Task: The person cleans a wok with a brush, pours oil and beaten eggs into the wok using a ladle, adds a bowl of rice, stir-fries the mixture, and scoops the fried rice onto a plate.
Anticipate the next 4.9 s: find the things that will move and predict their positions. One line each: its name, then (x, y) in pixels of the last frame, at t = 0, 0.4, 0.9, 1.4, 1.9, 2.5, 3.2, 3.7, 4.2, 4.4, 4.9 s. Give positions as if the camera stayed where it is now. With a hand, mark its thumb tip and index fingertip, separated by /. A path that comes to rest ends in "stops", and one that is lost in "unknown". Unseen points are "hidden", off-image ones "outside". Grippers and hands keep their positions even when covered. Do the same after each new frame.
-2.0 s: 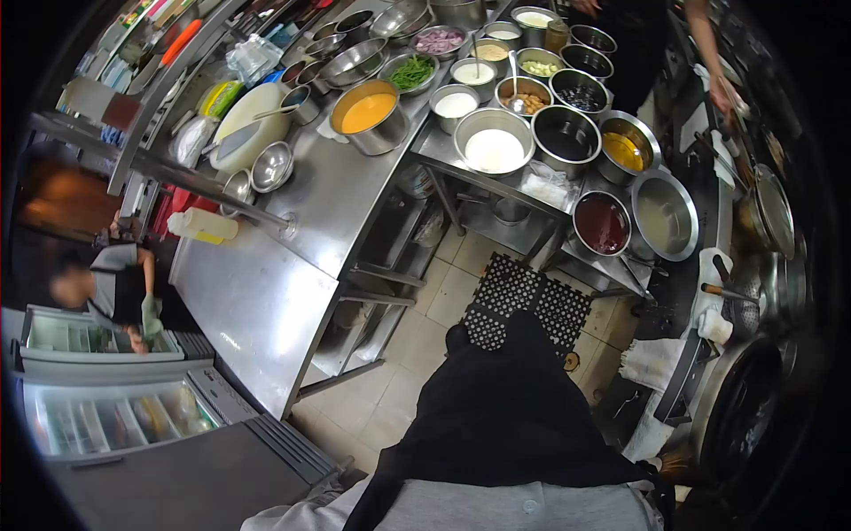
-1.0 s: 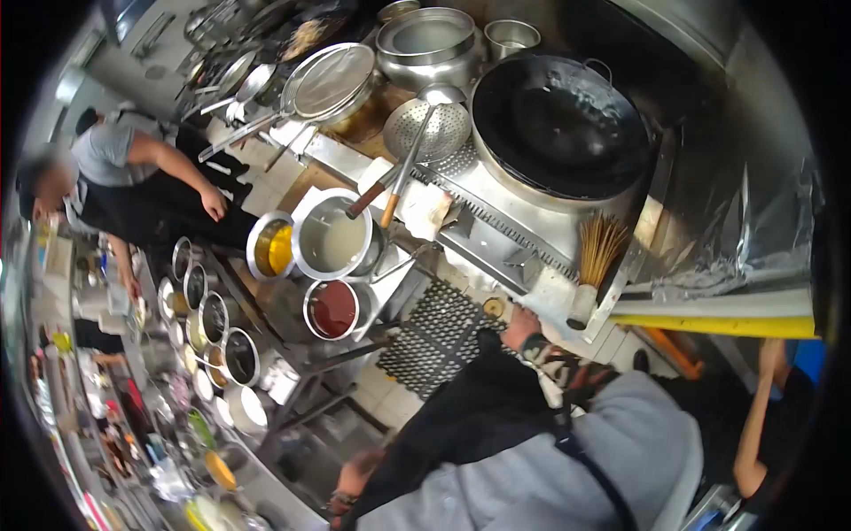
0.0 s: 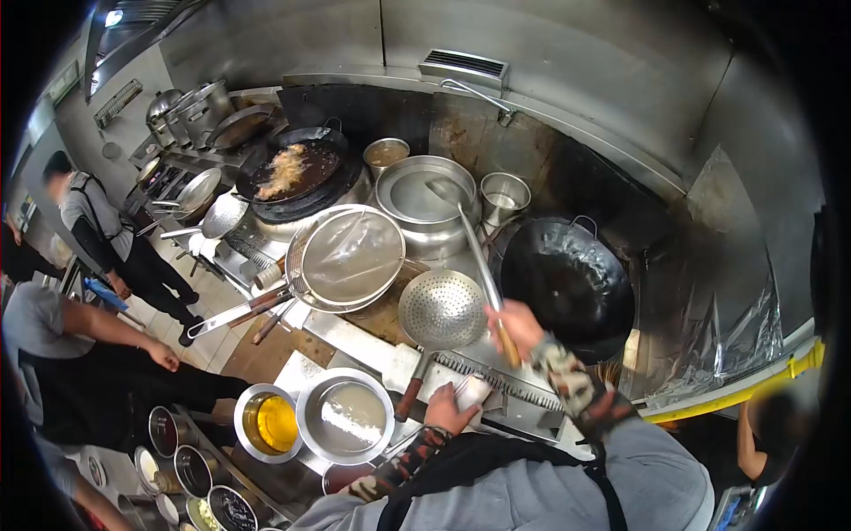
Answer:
long steel ladle with wooden grip: (473, 244) (461, 223) (575, 279) (518, 281) (446, 324) (437, 325) stops
folded white cloth: (471, 393) (470, 391) (453, 392) (457, 431) (423, 482) (480, 421) (527, 386) (553, 370) (534, 371) (525, 367) (539, 343)
black wok: (566, 288) (566, 288) (566, 288) (566, 288) (566, 288) (566, 288) (566, 288) (559, 292) (570, 300) (565, 304) (577, 302)
bamboo wok brush: (600, 394) (600, 394) (600, 394) (600, 394) (600, 394) (600, 394) (577, 299) (561, 256) (623, 347) (622, 366) (632, 316)
left hand: (476, 407)/(452, 385) (480, 406)/(464, 393) (441, 390)/(466, 376) (459, 423)/(465, 418) (422, 476)/(433, 458) (472, 420)/(493, 401) (529, 372)/(538, 371) (556, 359)/(555, 363) (540, 366)/(529, 367) (528, 363)/(515, 358) (535, 341)/(524, 326)
right hand: (488, 311)/(491, 321) (478, 238)/(473, 245) (619, 316)/(600, 318) (531, 359)/(532, 353) (443, 394)/(443, 396) (600, 439)/(606, 438) (602, 312)/(600, 298) (580, 282)/(581, 272) (659, 379)/(654, 361) (654, 391)/(650, 372) (652, 354)/(657, 336)

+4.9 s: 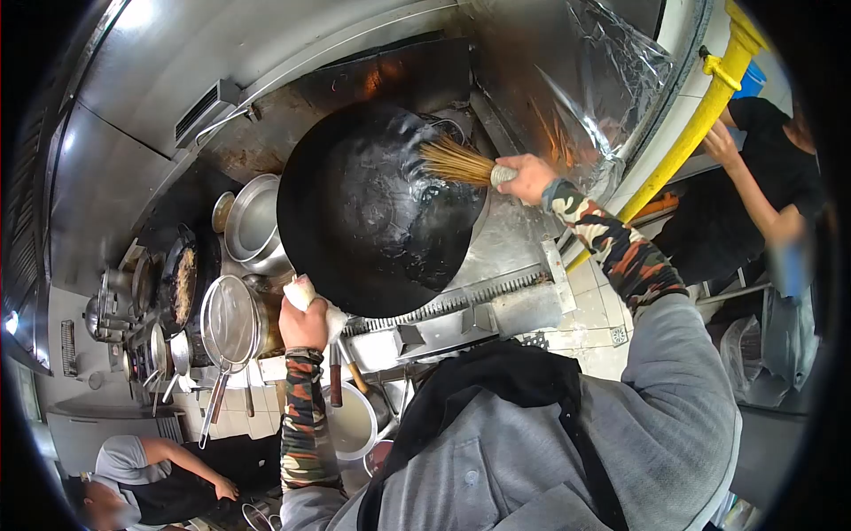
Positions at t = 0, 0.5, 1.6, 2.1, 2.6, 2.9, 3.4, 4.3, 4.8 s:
folded white cloth: (314, 303) (333, 299) (363, 302) (416, 275) (370, 334) (373, 339) (376, 347) stops
black wok: (382, 210) (409, 196) (387, 213) (387, 195) stops
bamboo wok brush: (467, 165) (496, 192) (324, 111) (370, 242) (365, 238) (393, 152) (365, 196) (392, 226) (387, 223)
left hand: (316, 301)/(308, 293) (354, 305)/(317, 283) (357, 296)/(357, 298) (413, 272)/(417, 279) (385, 339)/(356, 333) (388, 345)/(349, 333) (353, 399)/(330, 387) (342, 406)/(333, 390) (339, 419)/(336, 407)
right hand: (503, 190)/(501, 165) (515, 240)/(526, 212) (381, 127)/(376, 95) (412, 244)/(402, 229) (402, 242)/(389, 221) (406, 183)/(411, 162) (398, 206)/(392, 182) (427, 216)/(411, 198) (413, 217)/(406, 201)

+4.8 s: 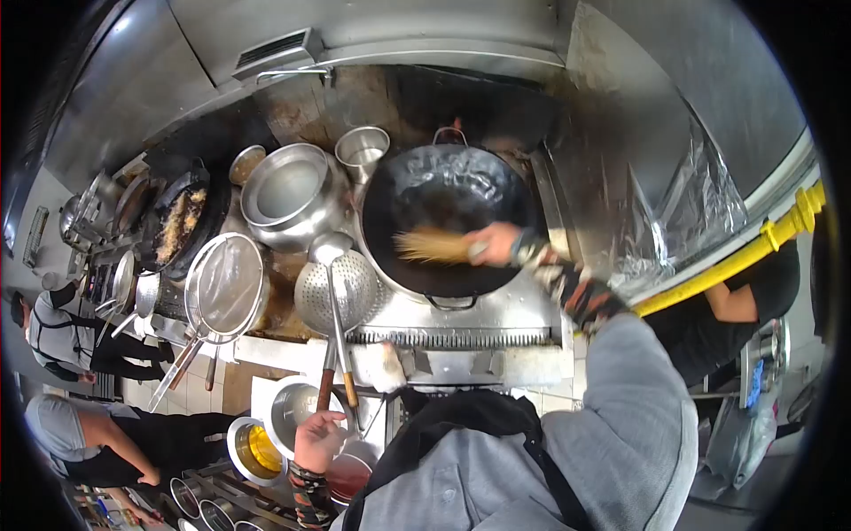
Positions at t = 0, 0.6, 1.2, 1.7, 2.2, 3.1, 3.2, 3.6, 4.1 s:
bamboo wok brush: (439, 247) (542, 149) (507, 141) (409, 200) (520, 137) (444, 276) (549, 164) (423, 277) (550, 300)
left hand: (346, 436)/(345, 421) (353, 436)/(352, 428) (348, 413)/(363, 412) (357, 444)/(360, 437) (328, 435)/(322, 420) (379, 409)/(378, 386) (381, 404)/(381, 383) (455, 380)/(462, 347) (484, 306)/(468, 300)
right hand: (474, 252)/(469, 233) (540, 198)/(543, 190) (500, 195)/(510, 178) (448, 222)/(445, 198) (524, 186)/(532, 166) (484, 277)/(481, 256) (557, 202)/(565, 186) (474, 295)/(473, 280) (544, 341)/(566, 318)

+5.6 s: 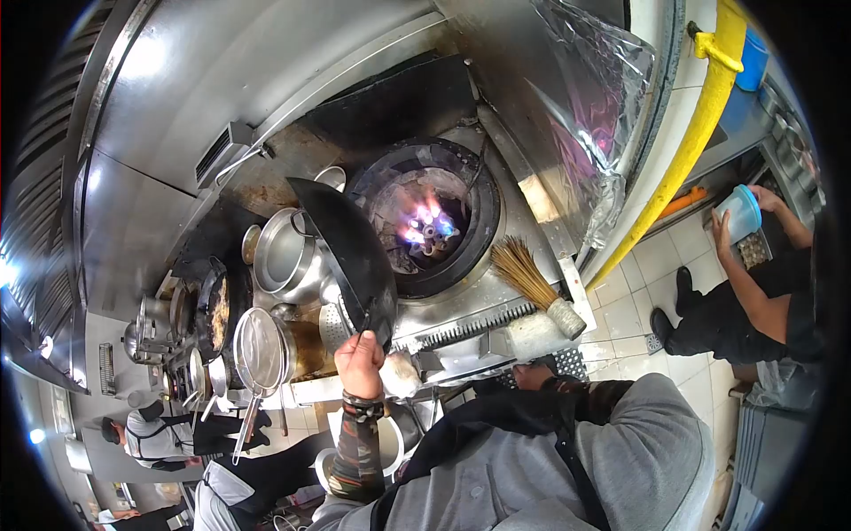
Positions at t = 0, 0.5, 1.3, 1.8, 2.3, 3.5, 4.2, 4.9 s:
black wok: (348, 259) (344, 264) (360, 266) (360, 265) (362, 265) (413, 221) stops
left hand: (367, 332)/(372, 358) (377, 321)/(381, 345) (406, 314)/(405, 335) (408, 307)/(408, 328) (407, 308)/(406, 327) (449, 299)/(437, 303) outside outside
right hand: (519, 380)/(521, 372) (530, 375)/(533, 366) (531, 374)/(531, 366) (526, 385)/(526, 380) (534, 356)/(528, 363) (600, 382)/(598, 374) (495, 433)/(498, 426) (334, 365)/(343, 367)

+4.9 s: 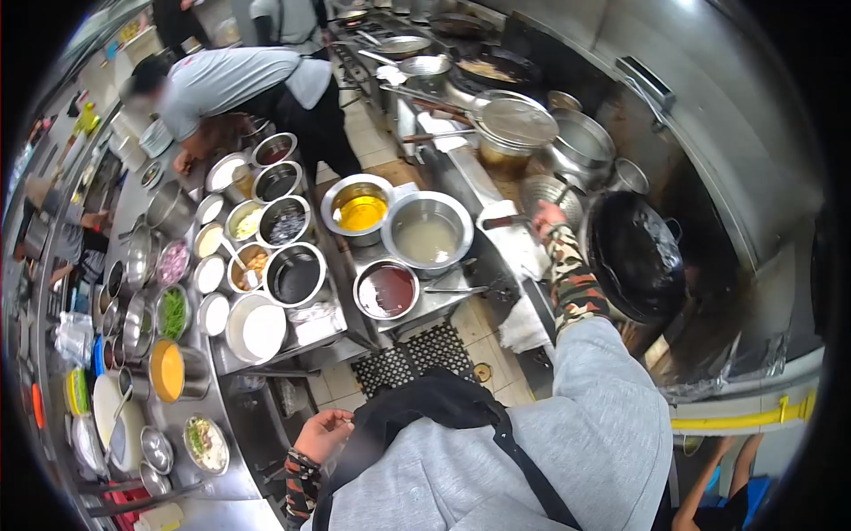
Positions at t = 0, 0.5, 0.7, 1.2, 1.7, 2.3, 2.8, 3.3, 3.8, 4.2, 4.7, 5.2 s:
long steel ladle with wooden grip: (560, 199) (534, 274) (473, 284) (404, 234) (448, 259) (497, 349) (515, 320) (514, 316) (468, 253) (424, 220) (390, 222) (390, 208)
left hand: (349, 427)/(349, 419) (431, 390)/(426, 382) (437, 393)/(432, 385) (338, 394)/(338, 397) (361, 342)/(360, 344) (460, 378)/(450, 375) (407, 405)/(397, 405) (421, 391)/(413, 390) (375, 391)/(371, 399) (345, 399)/(343, 407) (349, 409)/(347, 417) (317, 367)/(315, 370)
right hand: (540, 201)/(538, 209) (547, 364)/(552, 355) (519, 366)/(518, 358) (413, 285)/(412, 280) (473, 337)/(484, 327) (537, 416)/(541, 413) (559, 406)/(563, 400) (542, 400)/(550, 398) (495, 338)/(501, 339) (432, 262)/(436, 264) (396, 242)/(402, 239) (393, 221)/(395, 222)

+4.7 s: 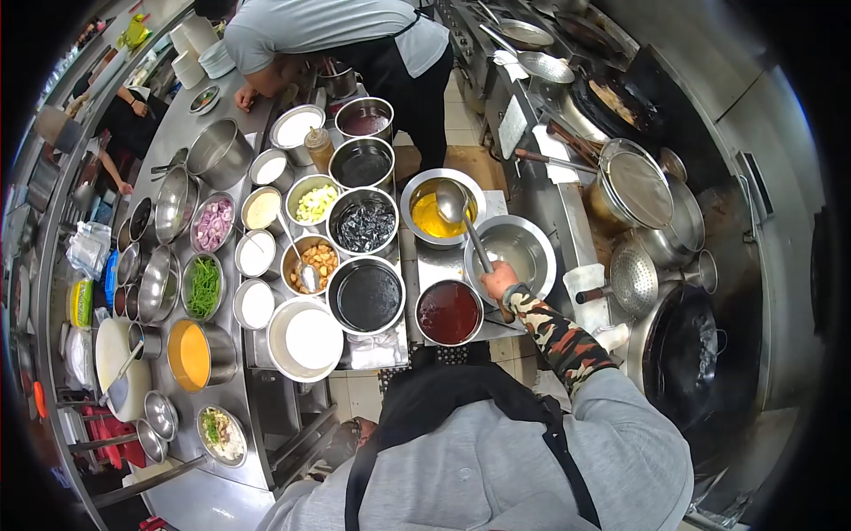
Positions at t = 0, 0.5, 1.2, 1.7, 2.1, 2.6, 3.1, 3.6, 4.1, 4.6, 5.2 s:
long steel ladle with wooden grip: (473, 239) (487, 233) (578, 300) (700, 409) (691, 405) (693, 401) (674, 405) (256, 458) (188, 425) (171, 437) (180, 445)
left hand: (384, 436)/(379, 442) (377, 418)/(373, 420) (466, 384)/(469, 383) (547, 443)/(548, 439) (567, 472)/(571, 465) (557, 471)/(559, 465) (485, 473)/(480, 470) (359, 505)/(353, 500) (303, 490)/(300, 489) (299, 484)/(295, 485) (302, 495)/(300, 494)
right hand: (482, 279)/(487, 273) (498, 273)/(500, 273) (583, 347)/(571, 341) (674, 440)/(674, 440) (674, 427)/(671, 432) (667, 428)/(669, 425) (640, 460)/(643, 441) (359, 527)/(333, 498) (236, 464)/(232, 440) (212, 472)/(208, 461) (224, 481)/(219, 467)

